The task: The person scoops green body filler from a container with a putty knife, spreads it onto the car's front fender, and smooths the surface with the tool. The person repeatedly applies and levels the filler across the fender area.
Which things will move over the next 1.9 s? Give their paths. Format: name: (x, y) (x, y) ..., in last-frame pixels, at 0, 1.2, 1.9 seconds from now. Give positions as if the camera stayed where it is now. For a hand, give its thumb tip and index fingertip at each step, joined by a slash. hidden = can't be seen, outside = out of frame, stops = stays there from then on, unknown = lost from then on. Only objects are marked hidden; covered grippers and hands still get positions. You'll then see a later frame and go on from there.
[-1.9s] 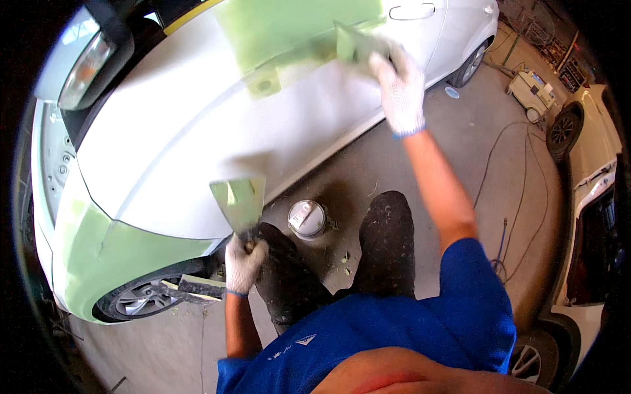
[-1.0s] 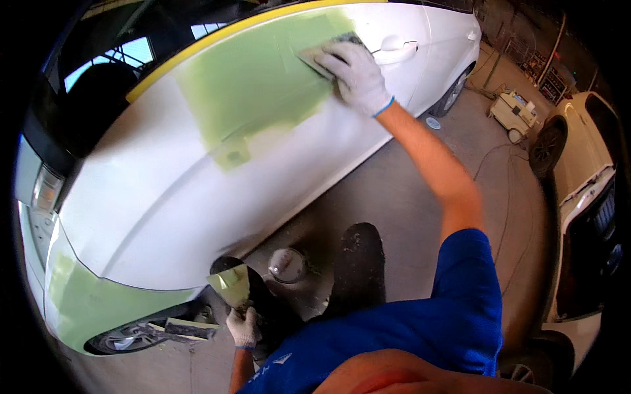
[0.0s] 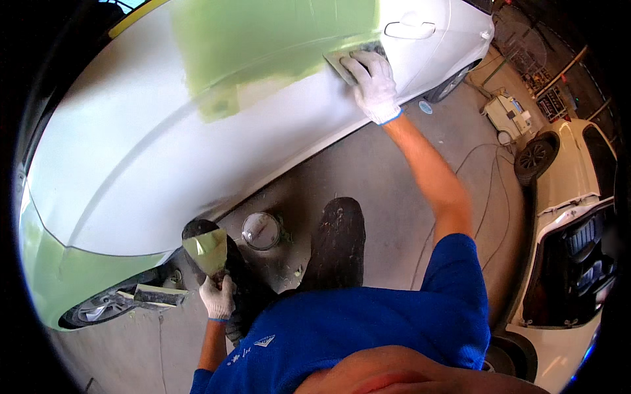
putty knife with handle: (209, 255) (221, 252) (222, 250)
small rectangular metal spreader: (352, 61) (312, 2) hidden
right hand: (365, 77)/(352, 56) outside (286, 3)/outside

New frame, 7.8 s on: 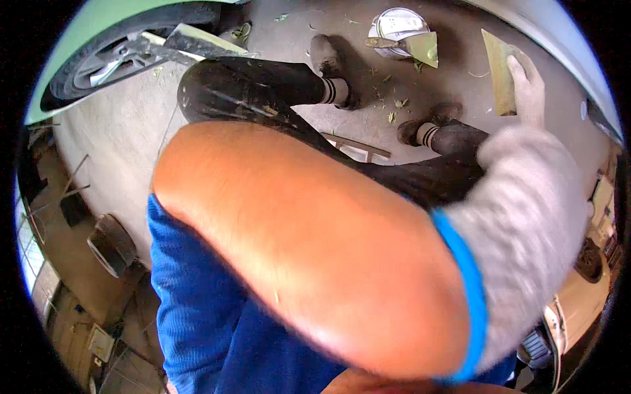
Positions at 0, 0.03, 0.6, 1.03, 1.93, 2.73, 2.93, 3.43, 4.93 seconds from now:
small rectangular metal spreader: (500, 71) (498, 72) (502, 70) (497, 62) (411, 41) (369, 70) (342, 79) (289, 102) (268, 88)
long dark flexible spreader: (205, 42) (205, 42) (209, 34) (210, 33) (91, 153) (253, 168) (267, 148) (246, 149) (266, 195)
left hand: (492, 245)/(496, 225) (488, 262)/(494, 241) (186, 44)/(190, 33) (209, 40)/(199, 47) (96, 164)/(90, 140) (309, 170)/(311, 134) (332, 178)/(332, 142) (336, 156)/(331, 126) (290, 133)/(300, 157)
right hand: (510, 58)/(510, 52) (508, 58)/(509, 52) (507, 57)/(496, 53) (500, 62)/(467, 30) (420, 37)/(403, 9) (362, 86)/(363, 50) (331, 102)/(345, 57) (278, 103)/(283, 60) (271, 51)/(271, 36)

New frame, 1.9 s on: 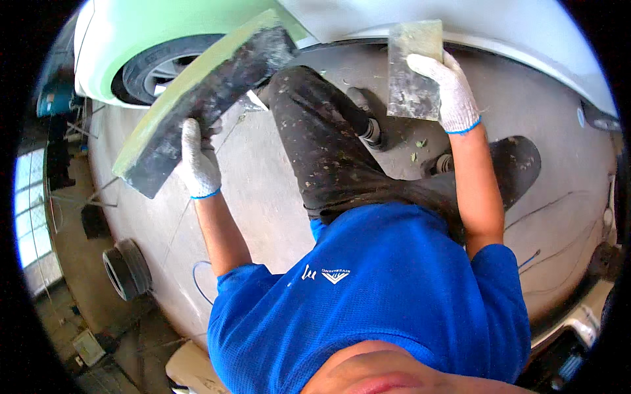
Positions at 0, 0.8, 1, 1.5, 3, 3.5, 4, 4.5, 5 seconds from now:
small rectangular metal spreader: (414, 69) (395, 81) (381, 85) (355, 90) (331, 100) (284, 208) (391, 91) (394, 93) (361, 124)
long dark flexible spreader: (205, 98) (333, 116) (337, 117) (319, 126) (324, 174) (301, 126) (315, 131) (317, 122) (288, 100)
left hand: (189, 122)/(185, 108) (361, 142)/(360, 121) (375, 156)/(373, 136) (376, 148)/(370, 131) (342, 135)/(348, 157) (300, 95)/(312, 109) (295, 99)/(302, 98) (298, 85)/(301, 82) (262, 73)/(271, 73)
right hand: (414, 58)/(404, 47) (388, 74)/(386, 64) (375, 82)/(378, 67) (351, 77)/(350, 65) (337, 69)/(334, 64) (303, 205)/(294, 193) (357, 55)/(357, 48) (353, 74)/(352, 67) (369, 138)/(369, 125)

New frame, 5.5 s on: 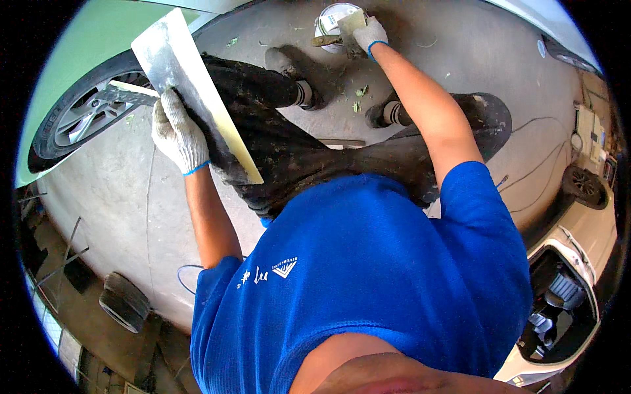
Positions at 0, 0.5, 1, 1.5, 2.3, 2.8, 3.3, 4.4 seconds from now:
small rectangular metal spreader: (352, 30) (341, 19) (354, 31) stops
long dark flexible spreader: (197, 98) (204, 90) (196, 32) (96, 124) hidden hidden hidden hidden
left hand: (167, 91)/(180, 91) (175, 78)/(183, 79) (205, 66)/(191, 50) (69, 166)/(66, 137) unknown
right hand: (355, 29)/(364, 21) (340, 12)/(347, 1) (225, 26)/(245, 8) (322, 163)/(318, 139) unknown

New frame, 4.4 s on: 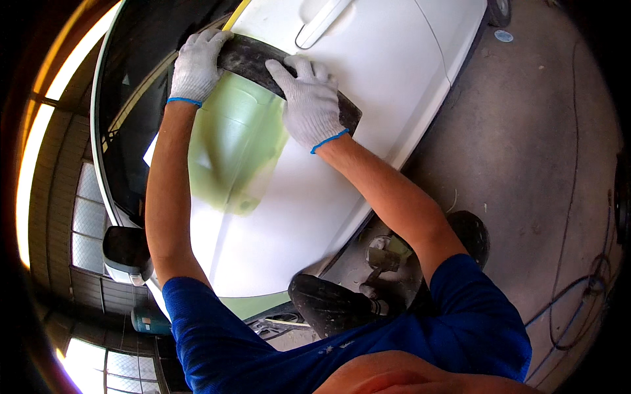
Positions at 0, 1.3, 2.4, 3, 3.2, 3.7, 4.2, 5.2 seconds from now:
long dark flexible spreader: (276, 73) (252, 121) (227, 225) (268, 88) (280, 73) (286, 68) (278, 100) (231, 228)
right hand: (290, 97)/(275, 66) (277, 146)/(249, 119) (250, 237)/(222, 221) (290, 115)/(264, 85) (297, 100)/(276, 69) (293, 94)/(282, 65) (289, 118)/(269, 90) (247, 238)/(221, 229)

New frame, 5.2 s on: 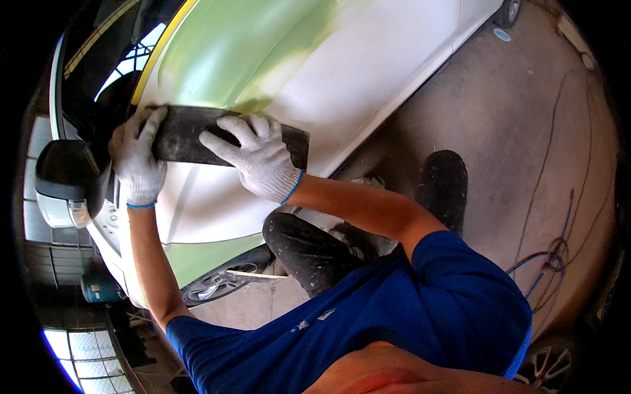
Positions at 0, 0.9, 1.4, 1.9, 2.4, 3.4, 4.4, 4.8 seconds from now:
long dark flexible spreader: (222, 138) outside outside (296, 16) (232, 75) (258, 109) (263, 99) (281, 75)
car side mirror: (69, 182) (69, 182) (69, 182) (69, 182) (69, 182) (69, 182) (78, 231) (80, 237)
right hand: (241, 154)/(210, 136) outside outside (309, 38)/(296, 0) (258, 108)/(230, 74) (301, 158)/(268, 130) (306, 153)/(275, 116) (330, 100)/(291, 74)

